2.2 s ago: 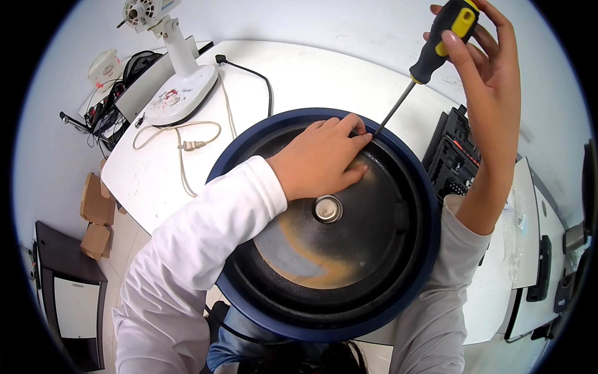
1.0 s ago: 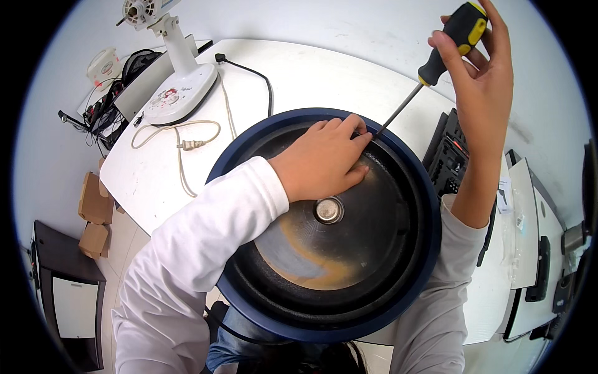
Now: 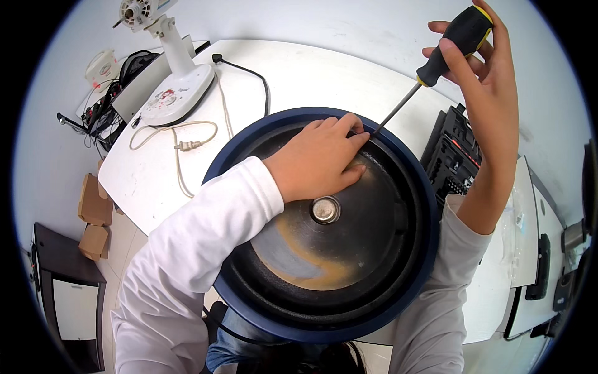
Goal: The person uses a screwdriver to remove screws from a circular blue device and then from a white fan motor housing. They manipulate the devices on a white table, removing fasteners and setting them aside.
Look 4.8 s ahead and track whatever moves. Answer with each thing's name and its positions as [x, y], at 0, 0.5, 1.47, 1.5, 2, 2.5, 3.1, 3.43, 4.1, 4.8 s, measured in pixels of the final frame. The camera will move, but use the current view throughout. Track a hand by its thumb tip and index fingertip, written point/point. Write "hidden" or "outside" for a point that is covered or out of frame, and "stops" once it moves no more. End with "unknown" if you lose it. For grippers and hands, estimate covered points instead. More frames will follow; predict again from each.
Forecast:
right hand: [443, 43]/[477, 2] [445, 54]/[459, 7] [428, 35]/outside [427, 34]/outside [434, 38]/outside [442, 23]/outside [432, 47]/outside [454, 10]/outside [441, 25]/outside [451, 29]/outside

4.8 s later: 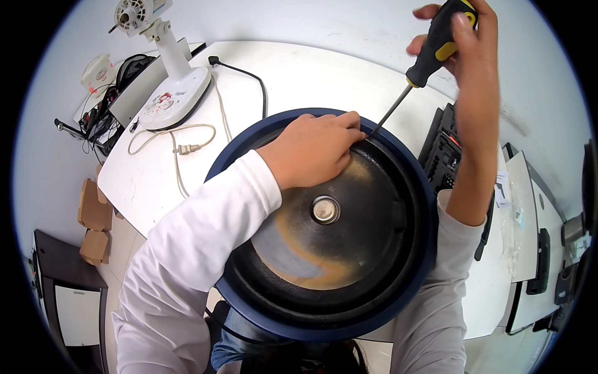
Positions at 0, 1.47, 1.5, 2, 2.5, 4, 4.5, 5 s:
black and yellow screwdriver: [428, 62] [441, 79] [439, 81] [445, 86] [436, 76] [429, 71] [448, 78] [437, 77]
right hand: [443, 28]/outside [480, 57]/outside [483, 59]/outside [458, 52]/[459, 25] [449, 38]/[441, 10] [439, 26]/outside [467, 43]/[468, 26] [479, 47]/[459, 1]

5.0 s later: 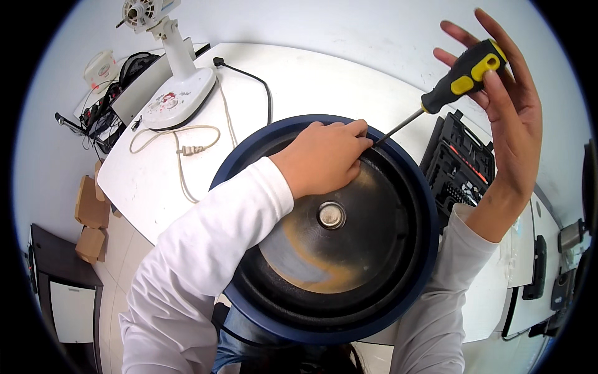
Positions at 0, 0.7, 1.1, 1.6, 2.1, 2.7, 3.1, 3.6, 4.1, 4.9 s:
black and yellow screwdriver: [447, 91] [446, 83] [445, 84] [451, 84] [445, 81] [444, 81] [443, 87] [447, 87] [445, 93] [433, 96]
right hand: [488, 65]/[472, 19] [487, 55]/[466, 13] [479, 56]/[472, 23] [472, 50]/[478, 33] [473, 56]/[472, 22] [491, 51]/[474, 12] [479, 56]/[472, 22] [483, 58]/[474, 34] [480, 63]/[478, 41] [467, 75]/[449, 28]

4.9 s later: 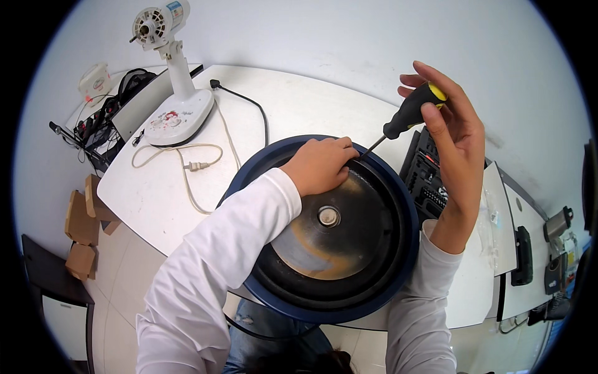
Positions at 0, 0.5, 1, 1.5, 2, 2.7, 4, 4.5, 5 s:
black and yellow screwdriver: [404, 120] [413, 111] [414, 115] [410, 114] [412, 111] [481, 129] [527, 259] [388, 323] [367, 293]
round blue electric cooker base: [322, 229] [322, 229] [322, 228] [321, 229] [321, 230] [333, 223] [312, 244] [318, 252] [326, 242]
left hand: [345, 169]/[354, 154] [345, 169]/[352, 158] [344, 169]/[351, 157] [345, 169]/[351, 158] [343, 170]/[351, 160] [355, 172]/[363, 159] [289, 316]/[300, 243] [290, 295]/[277, 231] [290, 280]/[274, 243]
right hand: [428, 103]/[417, 68] [440, 89]/[435, 58] [420, 97]/[434, 72] [423, 98]/[439, 65] [415, 99]/[435, 64] [506, 101]/[527, 87] [575, 246]/[575, 201] [360, 325]/[376, 305] [345, 300]/[365, 279]

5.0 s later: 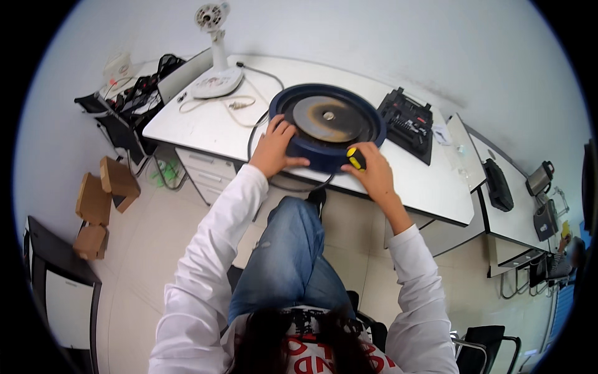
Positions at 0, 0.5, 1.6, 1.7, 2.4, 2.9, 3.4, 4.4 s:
black and yellow screwdriver: [358, 161] [351, 141] [398, 139] [396, 139] [411, 150] [416, 150] [432, 154] [415, 149]
round blue electric cooker base: [327, 126] [326, 113] [320, 108] [318, 108] [321, 108] [316, 107] [322, 105] [336, 78]
left hand: [305, 164]/[295, 136] [301, 146]/[293, 121] [299, 145]/[290, 120] [297, 145]/[288, 121] [297, 143]/[287, 117] [293, 144]/[282, 118] [296, 136]/[290, 111] [331, 98]/[321, 80]
right hand: [344, 168]/[354, 149] [339, 149]/[349, 132] [395, 141]/[398, 130] [395, 140]/[396, 131] [409, 152]/[414, 143] [417, 152]/[419, 144] [432, 157]/[435, 144] [414, 152]/[414, 135]

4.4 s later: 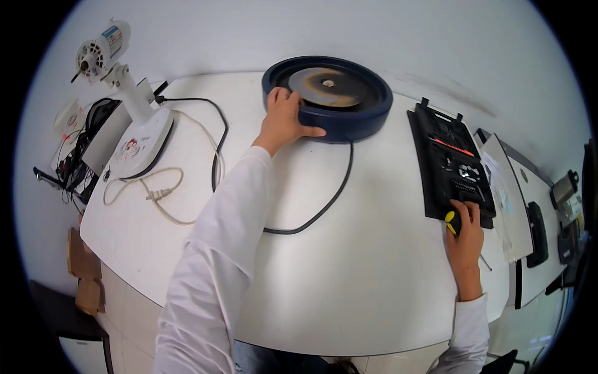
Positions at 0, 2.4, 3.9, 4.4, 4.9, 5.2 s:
black and yellow screwdriver: [455, 225] [452, 228] [441, 226] [443, 225] [434, 220] [469, 242]
white desk fan body: [138, 111] [138, 111] [138, 111] [138, 111] [140, 136] [141, 145]
left hand: [320, 138]/[301, 105] [282, 111]/[264, 96] unknown
right hand: [452, 228]/[456, 203] [447, 224]/[446, 212] [432, 228]/[439, 215] [434, 227]/[441, 215] [429, 222]/[436, 211] [421, 217]/[430, 206]

